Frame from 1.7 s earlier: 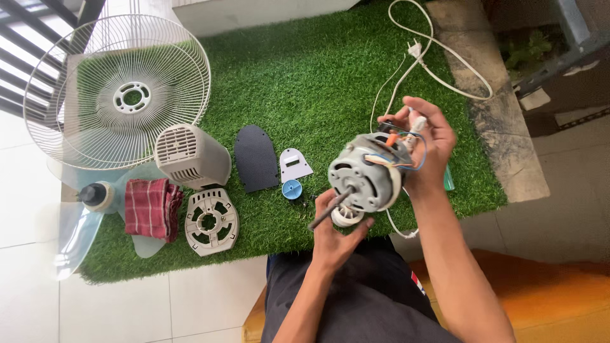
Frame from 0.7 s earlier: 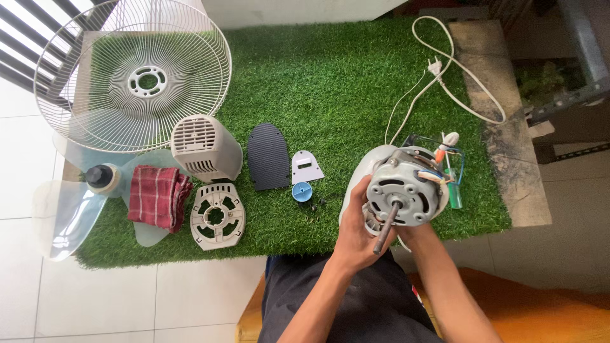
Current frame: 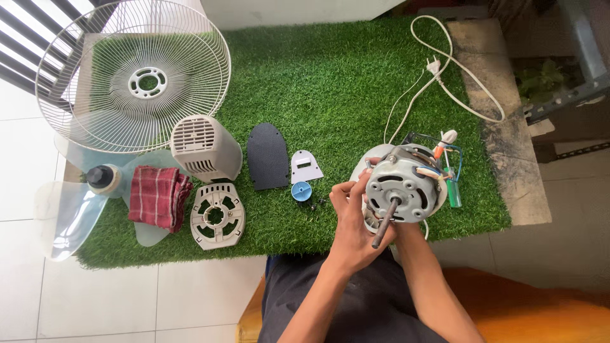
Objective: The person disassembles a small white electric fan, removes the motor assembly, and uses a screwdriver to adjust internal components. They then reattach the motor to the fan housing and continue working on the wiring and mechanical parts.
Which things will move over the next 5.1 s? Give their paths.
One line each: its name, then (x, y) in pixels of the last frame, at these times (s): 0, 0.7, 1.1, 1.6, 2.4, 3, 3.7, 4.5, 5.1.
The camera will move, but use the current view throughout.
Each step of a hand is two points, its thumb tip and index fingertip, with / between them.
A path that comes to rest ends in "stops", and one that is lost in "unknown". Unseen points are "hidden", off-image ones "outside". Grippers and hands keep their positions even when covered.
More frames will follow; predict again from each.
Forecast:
grey metal fan motor: (406, 184) (409, 184) (405, 187) (406, 190) (406, 188) (444, 194) (499, 228) (475, 230) (476, 241)
white fan base with neck: (367, 171) (367, 171) (366, 175) (362, 198) (367, 173) (377, 184) (389, 187) (363, 183) (360, 182)
silver pivot bolt: hidden (475, 114) (402, 151) (386, 159) (385, 190) (384, 206) hidden hidden hidden
left hand: (391, 226)/(368, 172) (389, 228)/(371, 176) (389, 227)/(373, 177) (380, 173)/(381, 154) (359, 192)/(370, 193) (383, 208)/(390, 207) (400, 213)/(403, 213) (389, 213)/(389, 206) (386, 212)/(387, 207)
right hand: (377, 166)/(375, 157) (470, 118)/(469, 112) (400, 157)/(397, 144) (388, 167)/(390, 150) (398, 161)/(392, 154) (452, 205)/(466, 165) (518, 251)/(525, 203) (514, 242)/(488, 204) (514, 256)/(494, 220)

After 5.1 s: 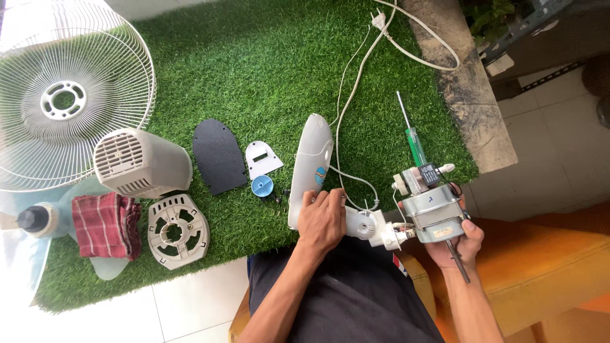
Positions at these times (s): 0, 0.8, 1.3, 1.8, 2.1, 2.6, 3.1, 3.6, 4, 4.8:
grey metal fan motor: (434, 212) (429, 212) (457, 210) (434, 194) (430, 189) (422, 194) (435, 204) (458, 194) (454, 203) (442, 206)
white fan base with neck: (312, 171) (314, 168) (310, 166) (305, 166) (306, 167) (304, 169) (306, 168) (311, 166) (306, 164) (301, 165)
left hand: (343, 199)/(342, 193) (341, 197)/(341, 193) (337, 185)/(339, 183) (323, 185)/(329, 182) (340, 209)/(323, 195) (361, 223)/(334, 207) (366, 223)/(344, 206) (375, 220)/(355, 201) (369, 215)/(353, 187) (312, 186)/(325, 176)
right hand: (468, 222)/(448, 187) (461, 221)/(440, 183) (496, 228)/(479, 184) (464, 214)/(459, 155) (459, 206)/(454, 146) (449, 217)/(447, 156) (460, 231)/(459, 162) (466, 230)/(485, 155) (454, 242)/(478, 165) (442, 240)/(465, 167)

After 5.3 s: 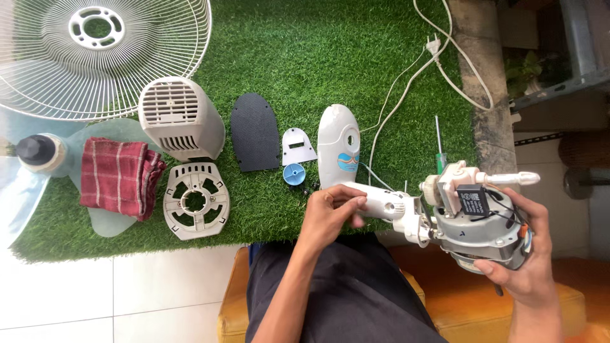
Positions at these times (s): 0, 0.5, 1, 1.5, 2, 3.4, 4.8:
grey metal fan motor: (477, 227) (473, 228) (474, 226) (476, 225) (471, 225) (467, 226) (444, 224)
silver pivot bolt: (362, 200) (381, 206) (388, 202) hidden hidden (383, 207) hidden
left hand: (363, 200)/(365, 197) (370, 211)/(376, 194) (383, 201)/(383, 207) (394, 205)/(382, 201) (388, 207)/(391, 185) (385, 211)/(374, 208) (385, 174)/(391, 183)
right hand: (474, 258)/(505, 193) (469, 259)/(501, 192) (470, 257)/(503, 191) (470, 258)/(503, 193) (471, 261)/(497, 192) (461, 261)/(494, 191) (429, 261)/(467, 190)

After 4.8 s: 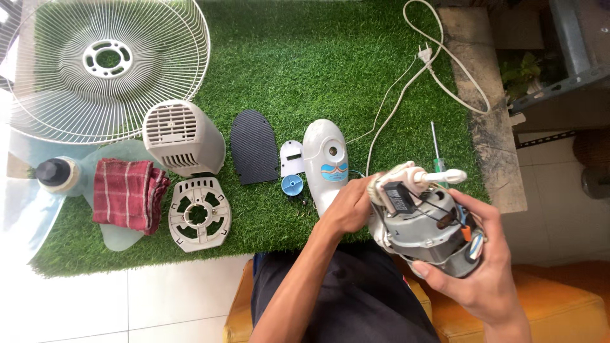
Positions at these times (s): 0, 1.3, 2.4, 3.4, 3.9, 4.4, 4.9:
grey metal fan motor: (431, 229) (390, 229) (382, 226) (381, 226) (385, 211) (383, 207) (377, 227)
white fan base with neck: (327, 170) (322, 165) (320, 164) (318, 167) (316, 166) (315, 162) (320, 156)
left hand: (376, 181)/(385, 190) (362, 196)/(360, 173) (334, 210)/(338, 199) (332, 215)/(335, 207) (335, 213)/(327, 212) (334, 206)/(325, 209) (332, 230)/(321, 195)
right hand: (418, 266)/(453, 194) (370, 266)/(402, 191) (366, 264)/(398, 190) (362, 262)/(394, 184) (361, 245)/(396, 172) (364, 249)/(395, 178) (351, 259)/(399, 188)

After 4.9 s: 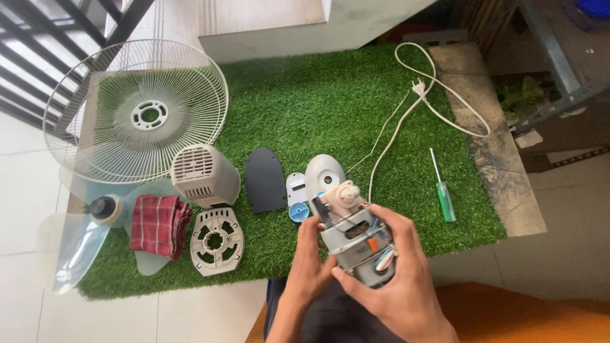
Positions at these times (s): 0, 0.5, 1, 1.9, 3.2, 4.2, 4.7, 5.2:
grey metal fan motor: (358, 243) (273, 264) (250, 271) (214, 236) (200, 226) (320, 235) (308, 288) (307, 291)
white fan base with neck: (323, 187) (332, 195) (333, 198) (351, 199) (384, 223) (341, 189) (334, 202) (337, 198)
left hand: (339, 254)/(326, 222) (290, 283)/(301, 228) (331, 266)/(311, 229) (287, 245)/(270, 216) (283, 258)/(276, 221) (336, 270)/(312, 221) (319, 245)/(303, 224) (313, 243)/(304, 234)
right hand: (338, 273)/(376, 207) (260, 317)/(273, 237) (269, 319)/(273, 247) (299, 249)/(303, 213) (305, 272)/(311, 228) (325, 234)/(320, 221) (311, 251)/(317, 232) (312, 253)/(316, 226)

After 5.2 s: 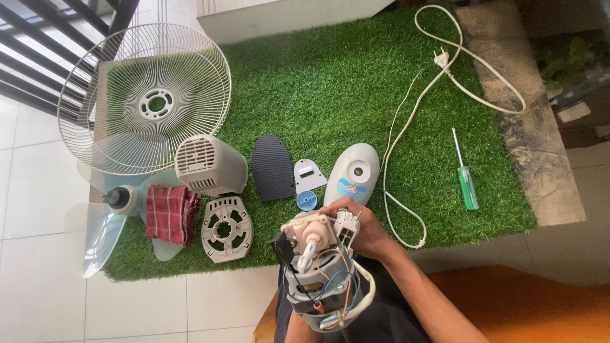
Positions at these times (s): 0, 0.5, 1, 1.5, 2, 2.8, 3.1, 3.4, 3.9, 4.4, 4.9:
grey metal fan motor: (320, 278) (333, 264) (419, 274) (509, 279) (514, 259) (499, 208) (499, 236) (494, 233) (492, 248) (490, 228) (496, 217)
white fan base with neck: (352, 184) (352, 178) (355, 178) (369, 177) (361, 174) (347, 177) stops
silver pivot bolt: hidden hidden hidden (415, 233) (416, 229) (409, 217) (405, 220) stops
left hand: (326, 231)/(317, 220) (340, 223)/(330, 210) (379, 221)/(375, 203) (414, 239)/(418, 213) (413, 245)/(422, 212) (413, 233)/(408, 200) (409, 235)/(408, 194) (407, 232)/(408, 200) (414, 230)/(414, 197) (415, 234)/(412, 199) (417, 234)/(416, 200)
right hand: (325, 240)/(329, 213) (385, 272)/(390, 219) (416, 316)/(450, 245) (545, 312)/(540, 243) (527, 269)/(543, 240) (485, 229)/(514, 175) (478, 253)/(519, 200) (476, 254)/(518, 200) (466, 268)/(513, 216) (473, 257)/(505, 193) (477, 246)/(504, 185)

